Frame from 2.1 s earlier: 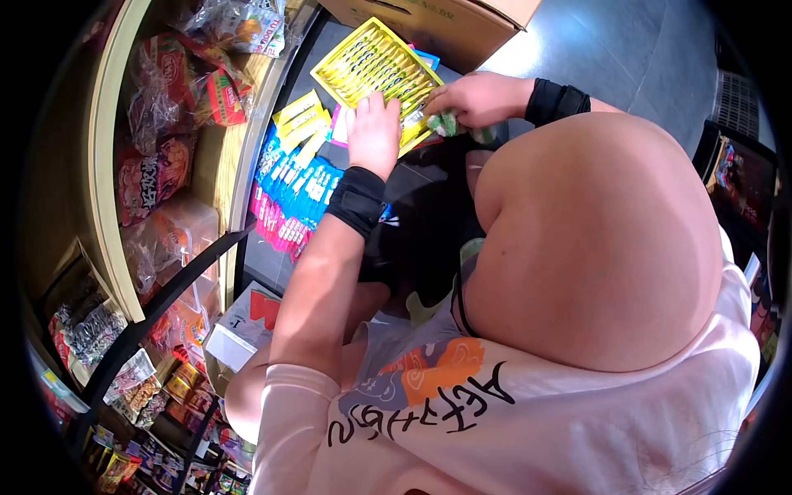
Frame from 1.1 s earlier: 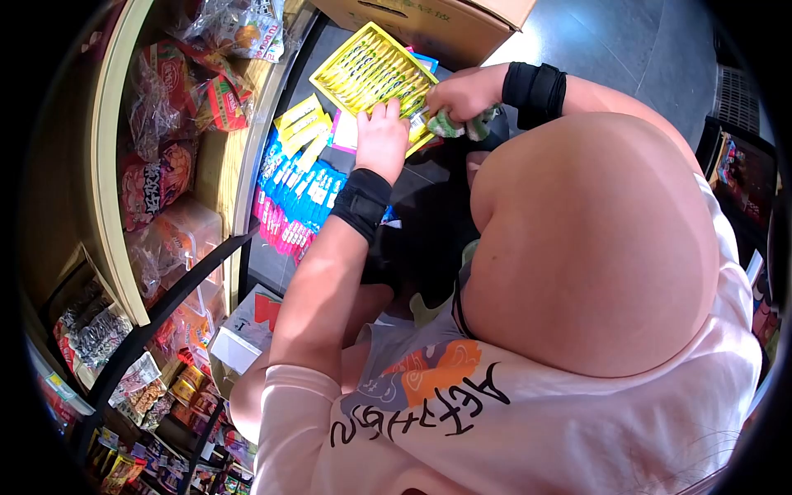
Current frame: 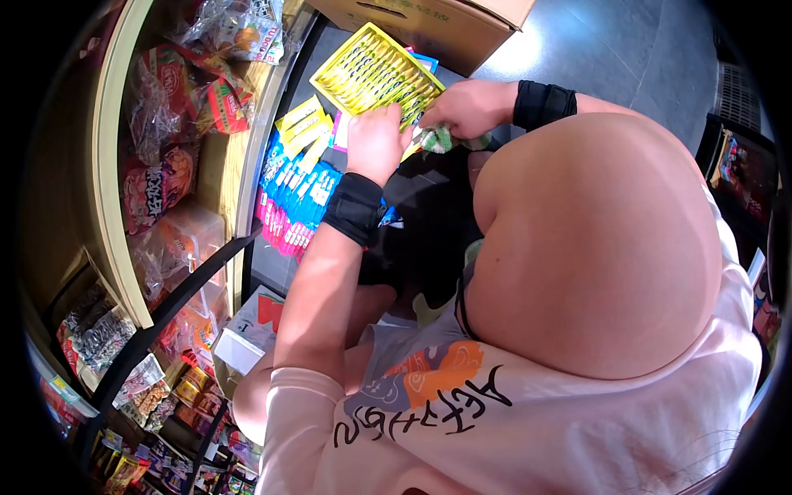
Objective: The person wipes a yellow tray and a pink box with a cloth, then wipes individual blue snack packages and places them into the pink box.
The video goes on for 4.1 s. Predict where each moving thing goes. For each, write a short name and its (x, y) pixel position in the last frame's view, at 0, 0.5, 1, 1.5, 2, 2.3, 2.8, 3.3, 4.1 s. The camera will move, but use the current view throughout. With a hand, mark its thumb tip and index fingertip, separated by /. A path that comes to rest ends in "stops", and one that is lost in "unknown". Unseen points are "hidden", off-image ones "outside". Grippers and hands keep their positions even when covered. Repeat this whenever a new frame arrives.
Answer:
green and white striped cloth: (445, 139) (449, 138) (454, 132) (440, 113) (289, 81) (301, 26) (355, 92) (441, 89) (473, 127)
yellow snack packet: (316, 152) (316, 152) (318, 147) (320, 139) (312, 118) (296, 78) (341, 77) (360, 90) (414, 127)
left hand: (405, 131)/(394, 125) (407, 129)/(392, 127) (311, 165)/(302, 160) (320, 156)/(312, 155) (285, 101)/(294, 90) (288, 101)/(306, 76) (360, 107)/(351, 124) (327, 93)/(317, 89) (406, 146)/(397, 143)
right hand: (458, 130)/(431, 129) (456, 127)/(432, 124) (458, 120)/(434, 121) (438, 96)/(417, 94) (325, 85)/(271, 62) (325, 28)/(301, 8) (327, 76)/(315, 72) (415, 93)/(420, 81) (472, 117)/(453, 113)

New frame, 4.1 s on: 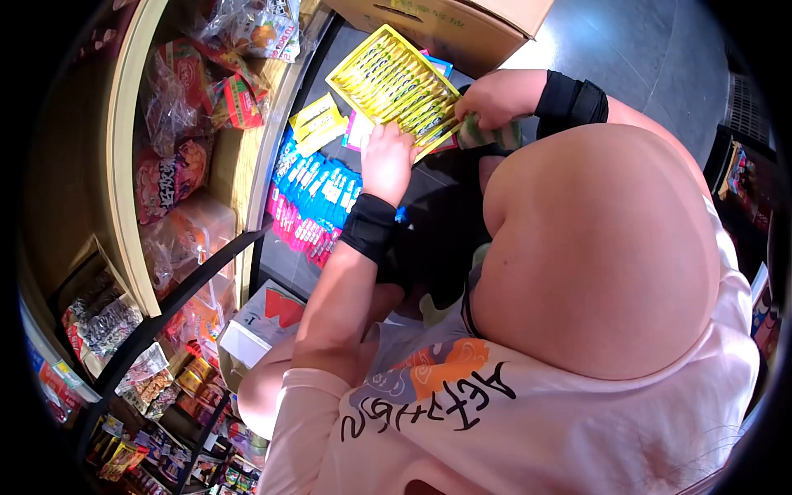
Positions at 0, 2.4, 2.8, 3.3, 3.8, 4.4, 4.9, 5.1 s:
green and white striped cloth: (485, 132) (413, 84) (414, 86) (490, 112) (480, 124) (478, 135) (469, 128) (469, 123)
yellow snack packet: (323, 135) (362, 94) (396, 93) (400, 111) (426, 125) (421, 127) hidden hidden
left hand: (419, 148)/(410, 145) (359, 101)/(385, 102) (351, 103)/(320, 82) (368, 128)/(361, 127) (404, 144)/(397, 140) (362, 124)/(357, 119) (329, 154)/(328, 147) (329, 149)/(328, 147)
right hand: (485, 123)/(466, 118) (366, 54)/(350, 50) (389, 106)/(387, 96) (487, 112)/(487, 102) (492, 113)/(465, 104) (487, 122)/(451, 116) (476, 120)/(453, 117) (480, 112)/(453, 108)

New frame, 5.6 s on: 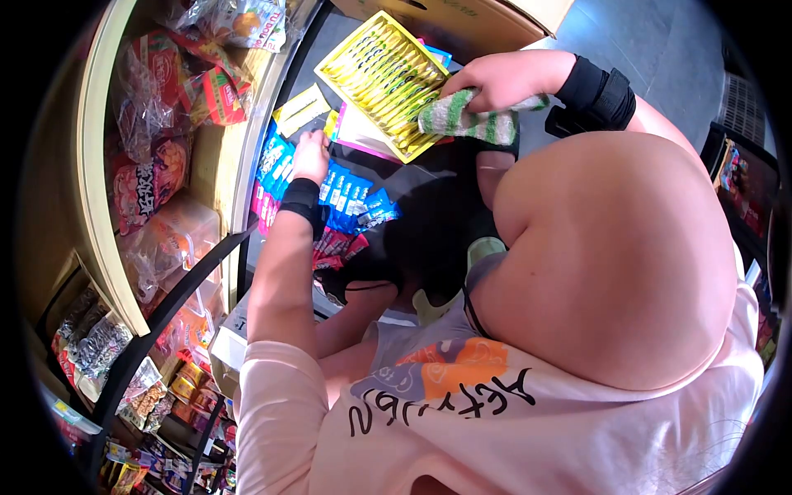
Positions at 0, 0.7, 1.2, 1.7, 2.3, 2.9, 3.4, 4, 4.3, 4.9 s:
green and white striped cloth: (470, 119) (351, 125) (408, 85) (446, 81) (437, 93) (416, 55) (434, 102) (435, 102) (435, 101) (429, 92)
yellow snack packet: (329, 126) (389, 139) (322, 85) (414, 102) (413, 111) (366, 62) (356, 43) stops
left hand: (321, 146)/(321, 140) (362, 102)/(390, 93) (330, 85)/(336, 64) (385, 115)/(379, 102) (405, 128)/(400, 126) (343, 78)/(332, 74) (331, 59)/(319, 64) (336, 59)/(339, 44) (312, 61)/(315, 44) (307, 131)/(296, 98)
right hand: (476, 107)/(449, 100) (381, 112)/(333, 92) (370, 56)/(355, 55) (454, 99)/(446, 80) (447, 93)/(442, 91) (439, 63)/(421, 32) (456, 99)/(451, 90) (459, 98)/(451, 88) (456, 96)/(447, 84) (454, 89)/(427, 74)

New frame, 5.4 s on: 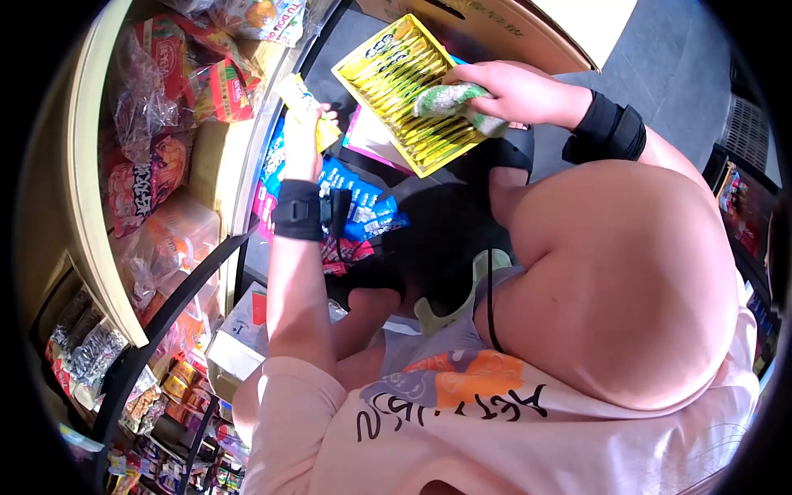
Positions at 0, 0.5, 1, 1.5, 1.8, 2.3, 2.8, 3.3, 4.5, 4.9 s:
green and white striped cloth: (455, 104) (347, 81) (389, 131) (419, 59) (447, 118) (436, 59) (462, 88) (459, 94) (370, 44) (446, 133)
yellow snack packet: (301, 101) (448, 139) (379, 75) (423, 98) (367, 84) (380, 58) (385, 55) (390, 49) hidden (412, 51)
yellow snack packet: (321, 129) (403, 157) (352, 126) (378, 103) (328, 109) (379, 75) (335, 62) (340, 53) (440, 113) (375, 85)
left hand: (319, 111)/(315, 101) (389, 119)/(408, 78) (342, 89)/(373, 58) (381, 82)/(383, 62) (336, 84)/(331, 70) (352, 99)/(340, 91) (349, 75)/(339, 73) (358, 70)/(336, 62) (401, 90)/(413, 80) (348, 78)/(342, 69)
right hand: (477, 101)/(453, 83) (409, 76)/(368, 37) (433, 159)/(409, 135) (408, 78)/(382, 39) (422, 112)/(401, 88) (439, 48)/(422, 23) (467, 68)/(456, 55) (469, 86)/(455, 66) (410, 74)/(385, 54) (424, 114)/(415, 110)

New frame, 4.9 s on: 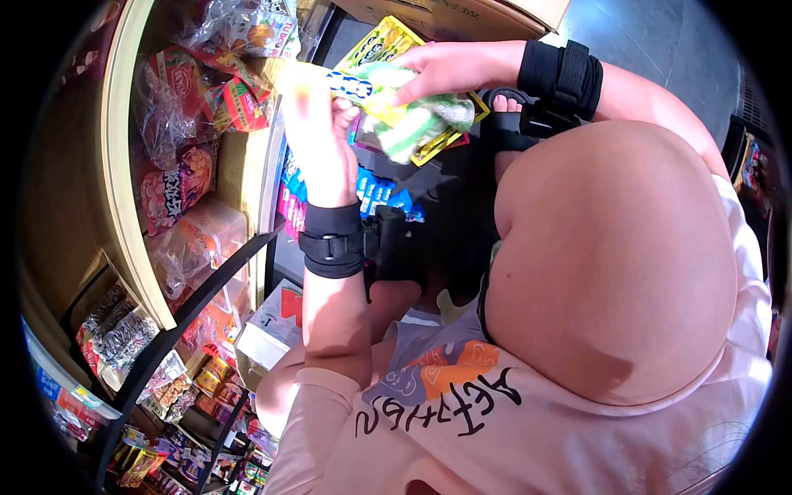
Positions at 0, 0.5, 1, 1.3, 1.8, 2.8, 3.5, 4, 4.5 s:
yellow snack tray: (406, 89) (406, 89) (406, 89) (406, 89) (406, 89) (389, 89) (90, 384) (102, 288) (112, 295)
green and white striped cloth: (418, 118) (452, 91) (439, 93) (438, 92) (441, 92) (477, 117) (124, 422) (127, 281) (137, 283)
yellow snack packet: (343, 85) (372, 71) (377, 64) (376, 61) (377, 59) hidden hidden hidden hidden
left hand: (319, 83)/(317, 77) (355, 90)/(344, 89) (363, 78)/(351, 78) (362, 74)/(346, 73) (364, 74)/(345, 54) (377, 123)/(373, 113) (127, 354)/(137, 321) (108, 311)/(129, 306) (131, 323)/(128, 323)
right hand: (391, 103)/(390, 102) (440, 82)/(425, 62) (435, 74)/(404, 55) (434, 72)/(396, 52) (430, 72)/(391, 50) (467, 106)/(477, 104) (117, 403)/(116, 305) (105, 273)/(100, 233) (113, 277)/(117, 258)

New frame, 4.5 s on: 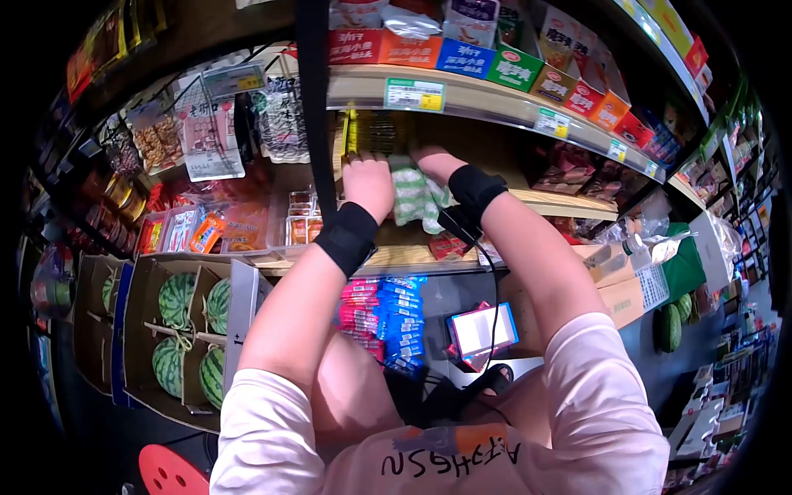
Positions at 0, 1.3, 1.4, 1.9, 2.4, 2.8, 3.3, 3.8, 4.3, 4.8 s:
yellow snack tray: (377, 139) (351, 131) (351, 131) (351, 131) (357, 128) (430, 156) (493, 276) (465, 295) (461, 302) (467, 316)
green and white striped cloth: (417, 194) (592, 272) (582, 281) (577, 293) (590, 305) stops
pink box with blue rim: (484, 330) (484, 330) (484, 330) (484, 330) (484, 330) (483, 328) (477, 343) (456, 342) (507, 354) (502, 338)
left hand: (384, 173)/(373, 162) (413, 327)/(413, 321) (404, 333)/(405, 327) (463, 251)/(462, 239) (377, 156)/(374, 137) (432, 194)/(437, 181) (473, 326)/(491, 319) (449, 332)/(460, 325) (445, 331)/(454, 327) (462, 350)/(468, 347)
right hand: (413, 161)/(415, 165) (598, 279)/(598, 266) (588, 288)/(590, 276) (584, 303)/(586, 292) (511, 323)/(520, 336) (495, 338)/(491, 349) (491, 340)/(491, 342) (479, 332)/(475, 338) (520, 332)/(518, 342) (520, 318)/(518, 327)

